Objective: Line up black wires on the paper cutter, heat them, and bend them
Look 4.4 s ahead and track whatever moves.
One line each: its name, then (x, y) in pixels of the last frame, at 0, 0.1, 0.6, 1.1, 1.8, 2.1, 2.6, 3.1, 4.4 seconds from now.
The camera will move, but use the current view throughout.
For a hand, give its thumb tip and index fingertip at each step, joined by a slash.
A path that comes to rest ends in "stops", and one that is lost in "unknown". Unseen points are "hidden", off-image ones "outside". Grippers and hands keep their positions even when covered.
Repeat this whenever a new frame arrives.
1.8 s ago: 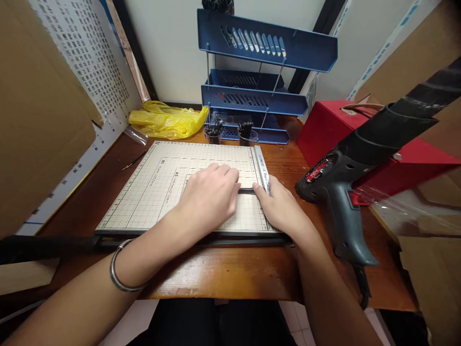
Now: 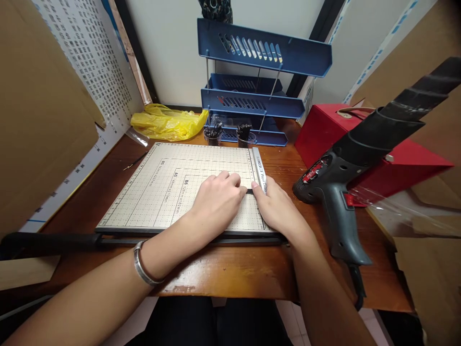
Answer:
bunch of short black wires: (249, 191) (248, 191) (247, 190) (247, 191) (240, 190) (240, 191) (240, 190) (239, 190) (243, 190)
left hand: (240, 192)/(239, 196) (240, 193)/(239, 196) (240, 192)/(240, 195) (240, 193)/(239, 195) (253, 206)/(242, 192) (254, 206)/(244, 193) (233, 191)/(223, 189) (254, 211)/(245, 186) (240, 188)/(237, 190)

